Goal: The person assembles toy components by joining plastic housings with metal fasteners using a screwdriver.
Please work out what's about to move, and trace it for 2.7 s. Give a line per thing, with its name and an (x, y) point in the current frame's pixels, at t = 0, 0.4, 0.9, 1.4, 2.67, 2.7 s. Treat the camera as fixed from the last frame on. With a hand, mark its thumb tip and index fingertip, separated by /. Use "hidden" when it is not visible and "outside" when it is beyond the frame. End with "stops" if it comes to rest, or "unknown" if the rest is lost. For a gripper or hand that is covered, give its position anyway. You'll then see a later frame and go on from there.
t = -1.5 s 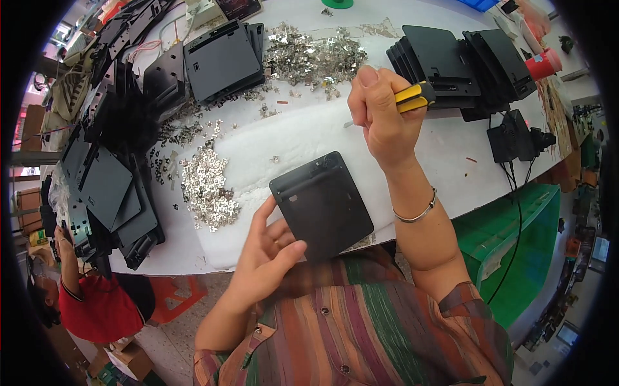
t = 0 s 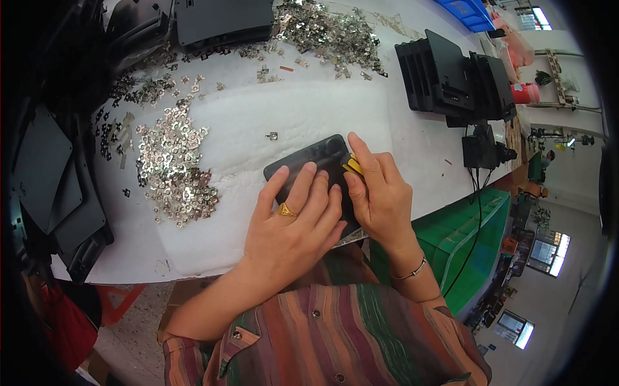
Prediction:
yellow and black utility knife: (355, 167) (352, 157) (354, 152) (326, 157) (347, 157) (347, 157)
left hand: (333, 222)/(334, 192) (332, 221)/(332, 190) (336, 219)/(330, 189) (332, 218)/(325, 197) (296, 190)/(303, 155) (294, 186)/(303, 151)
right hand: (345, 173)/(352, 133) (348, 165)/(350, 134) (351, 160)/(356, 129) (331, 167)/(326, 131) (336, 168)/(346, 132) (336, 167)/(346, 132)

